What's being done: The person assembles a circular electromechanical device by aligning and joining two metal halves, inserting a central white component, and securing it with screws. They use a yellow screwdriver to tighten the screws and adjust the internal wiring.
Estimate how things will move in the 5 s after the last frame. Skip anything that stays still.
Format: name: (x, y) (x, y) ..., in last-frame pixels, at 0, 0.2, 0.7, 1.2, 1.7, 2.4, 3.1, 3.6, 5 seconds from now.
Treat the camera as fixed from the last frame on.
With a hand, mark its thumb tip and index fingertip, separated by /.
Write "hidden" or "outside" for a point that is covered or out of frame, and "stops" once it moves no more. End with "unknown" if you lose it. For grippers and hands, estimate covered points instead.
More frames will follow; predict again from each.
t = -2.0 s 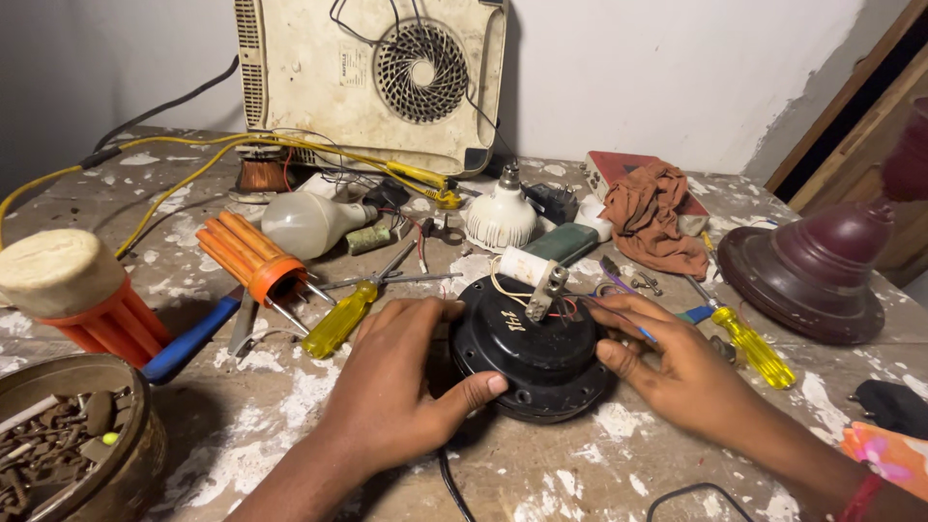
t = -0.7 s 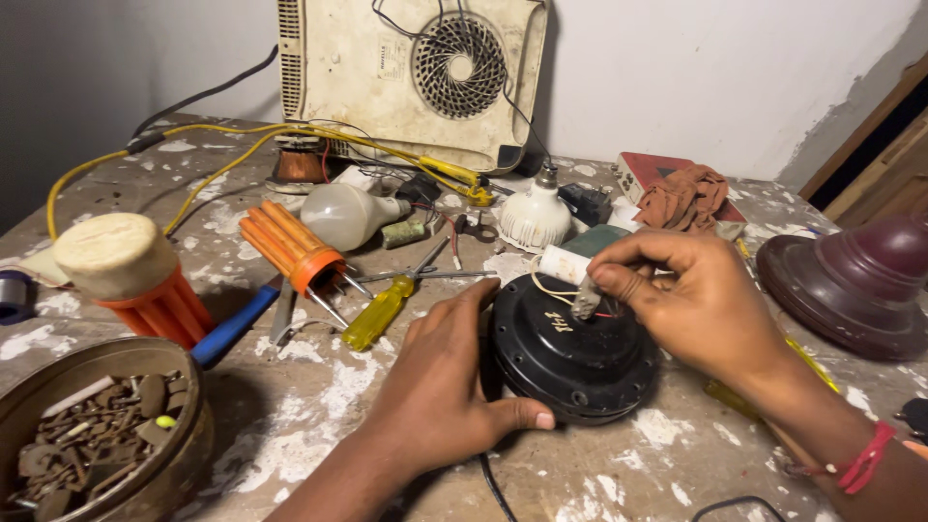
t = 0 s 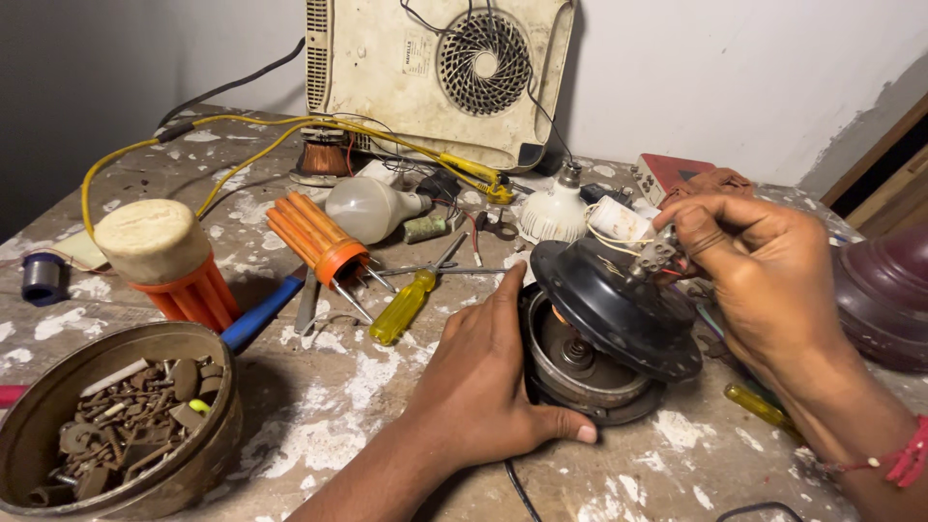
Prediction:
black round motor cover with white capacitor: (615, 306) (622, 306) (624, 306) (627, 300) (616, 308) (605, 333) (593, 344) (596, 347) (600, 350)
left hand: (599, 445)/(511, 262) (596, 447)/(521, 273) (599, 445)/(516, 277) (605, 433)/(513, 272) (608, 430)/(512, 273) (605, 434)/(518, 273) (599, 443)/(505, 274) (595, 463)/(522, 286) (539, 352)/(507, 291)
right hand: (677, 213)/(661, 224) (686, 218)/(663, 227) (689, 214)/(664, 231) (683, 218)/(662, 237) (673, 229)/(650, 243) (646, 254)/(638, 249) (620, 277)/(629, 269) (619, 288)/(630, 277) (631, 445)/(629, 277)

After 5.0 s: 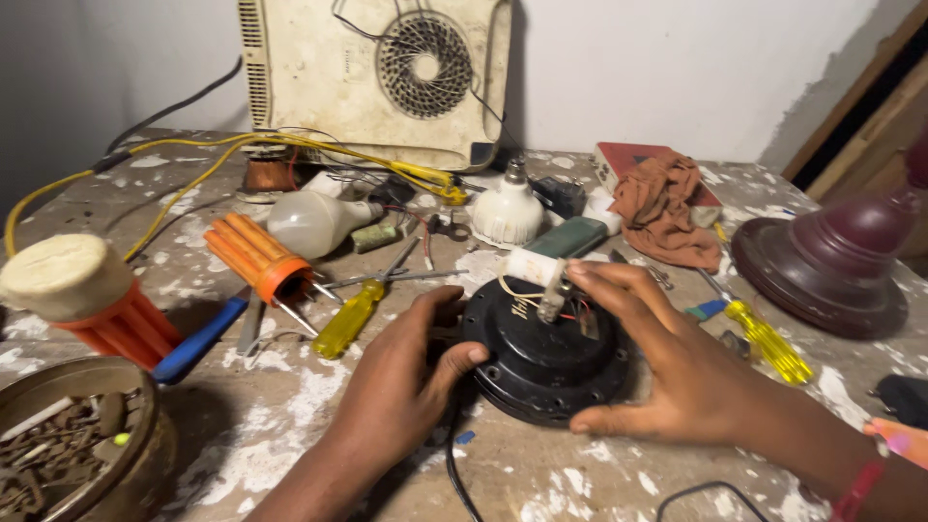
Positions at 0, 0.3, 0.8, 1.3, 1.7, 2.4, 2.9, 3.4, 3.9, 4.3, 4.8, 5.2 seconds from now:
black round motor cover with white capacitor: (545, 344) (538, 342) (528, 336) (541, 350) (546, 344) (549, 340) (547, 357) (547, 362) (546, 371) (546, 367) (542, 367) (521, 360)
left hand: (485, 351)/(454, 292) (472, 348)/(457, 305) (486, 394)/(458, 299) (506, 418)/(472, 303) (521, 406)/(478, 296) (514, 394)/(475, 301) (516, 415)/(478, 322) (512, 420)/(478, 341) (503, 432)/(473, 365) (513, 440)/(477, 366) (512, 414)/(468, 371) (472, 353)/(451, 327)
right hand: (580, 436)/(568, 269) (579, 427)/(566, 262) (576, 424)/(570, 264) (603, 420)/(593, 275) (590, 419)/(592, 277) (600, 404)/(592, 273) (614, 424)/(598, 285) (609, 431)/(597, 296) (602, 442)/(594, 297) (602, 436)/(592, 297) (607, 427)/(596, 278) (673, 286)/(671, 272)

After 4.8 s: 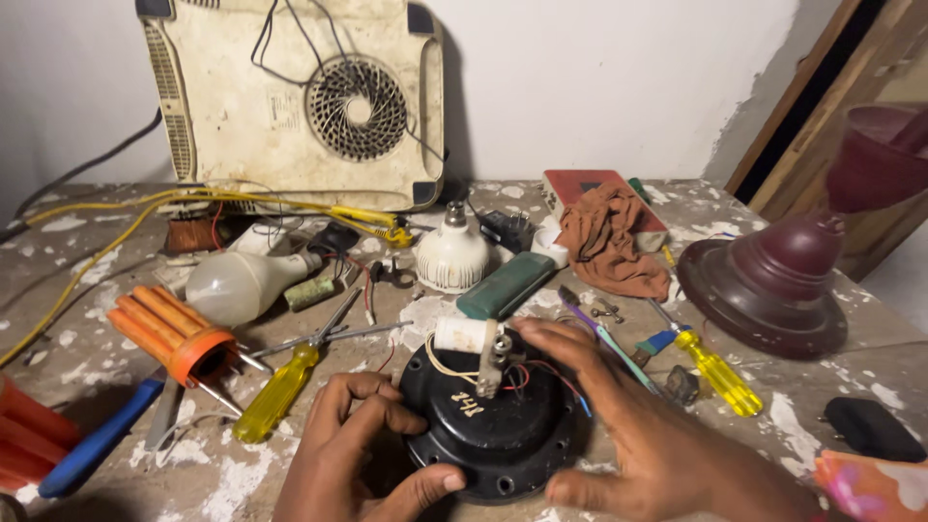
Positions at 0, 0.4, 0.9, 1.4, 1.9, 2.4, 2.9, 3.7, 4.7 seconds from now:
black round motor cover with white capacitor: (493, 418) (472, 411) (464, 420) (464, 420) (464, 420) (464, 420) (464, 420) (485, 388) (487, 377)
small metal screw: hidden hidden hidden (482, 368) (377, 357) (388, 359) (411, 370) (511, 450) (497, 452)
left hand: (459, 480)/(412, 433) (413, 416)/(391, 388) (396, 380)/(387, 341) (374, 361)/(385, 334) (350, 361)/(367, 368) (354, 376)/(370, 350) (392, 379)/(394, 370) (434, 465)/(413, 364) (467, 470)/(410, 351)
right hand: (551, 494)/(532, 330) (621, 319)/(618, 304) (621, 299)/(629, 283) (490, 381)/(498, 360) (378, 392)/(382, 353) (414, 373)/(412, 357) (434, 393)/(428, 360) (530, 467)/(524, 447) (509, 458)/(507, 436)

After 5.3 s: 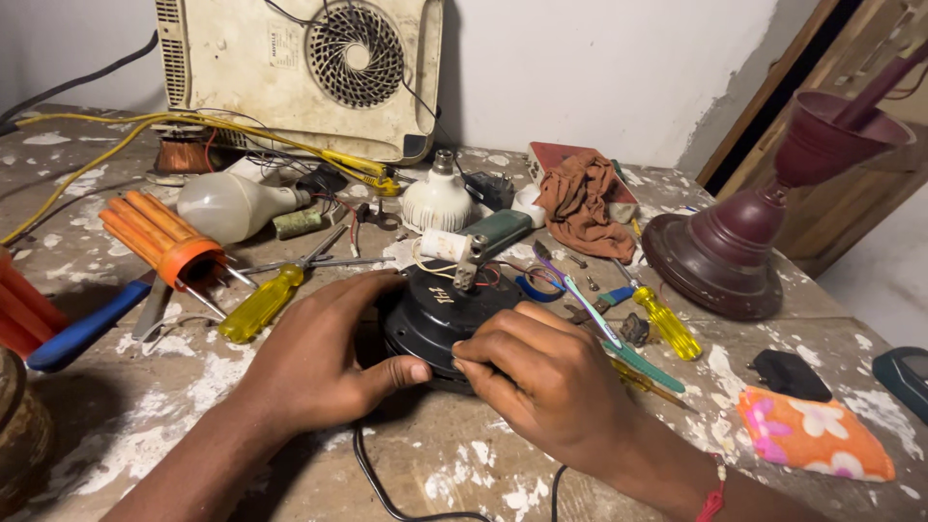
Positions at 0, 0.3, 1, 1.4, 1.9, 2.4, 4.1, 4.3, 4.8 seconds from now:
black round motor cover with white capacitor: (452, 316) (451, 315) (458, 314) (460, 324) (472, 342) (476, 343) (467, 342) stops
left hand: (429, 380)/(390, 276) (432, 379)/(394, 274) (440, 380)/(397, 278) (440, 387)/(395, 291) (380, 350)/(402, 309) (381, 343)/(400, 317) (377, 348)/(392, 328) (376, 348)/(392, 328) (375, 347)/(392, 321)
right hand: (464, 374)/(467, 355) (468, 373)/(467, 353) (478, 373)/(476, 352) (488, 380)/(481, 355) (538, 386)/(528, 402) (526, 397)/(520, 411) unknown

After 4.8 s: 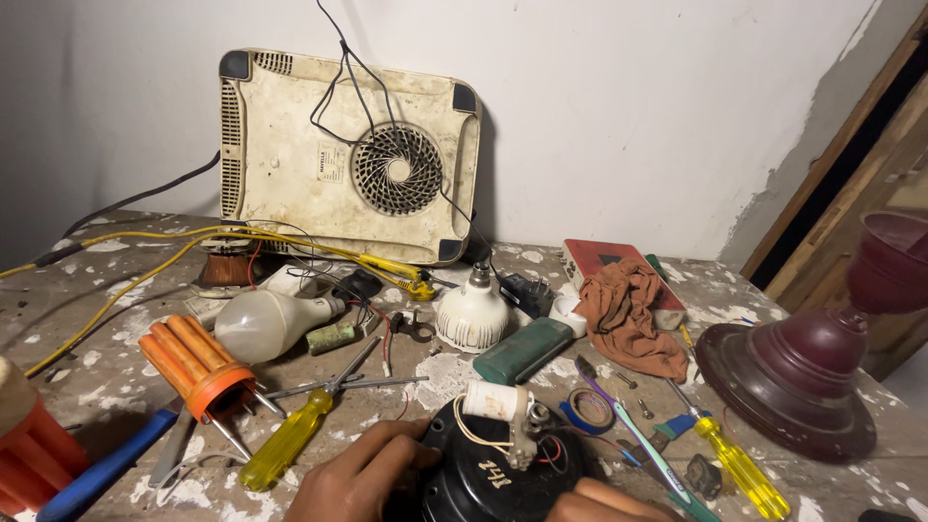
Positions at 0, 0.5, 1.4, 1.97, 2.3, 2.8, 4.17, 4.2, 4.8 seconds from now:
left hand: (404, 478)/(424, 447) outside/(425, 439) outside/(439, 422) outside/(437, 415) outside/(435, 419) outside/(429, 436) outside/(428, 428) outside/(427, 430) outside/(413, 440)

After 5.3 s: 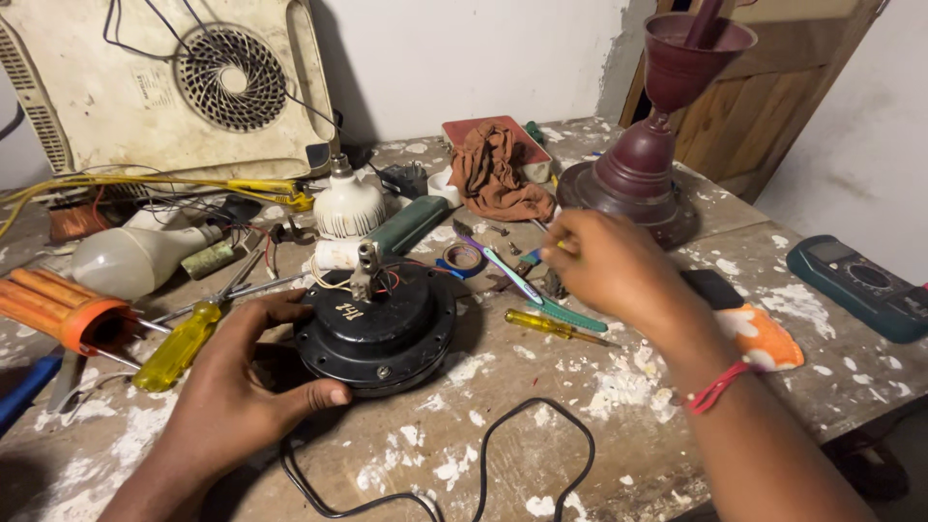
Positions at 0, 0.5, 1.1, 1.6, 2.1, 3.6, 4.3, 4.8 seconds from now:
large yellow-handled screwdriver: (566, 245) (575, 256) (596, 205) (540, 168) (415, 171) (322, 223) (317, 229) (308, 236)
left hand: (346, 396)/(301, 308) (351, 392)/(302, 301) (364, 380)/(312, 288) (355, 379)/(317, 286) (357, 383)/(315, 290) (360, 383)/(316, 290) (351, 380)/(323, 289) (326, 353)/(326, 300)
right hand: (540, 257)/(548, 244) (587, 284)/(593, 254) (656, 173)/(639, 183) (594, 126)/(584, 106) (433, 125)/(414, 60) (331, 207)/(267, 121) (319, 228)/(263, 136) (318, 222)/(263, 140)

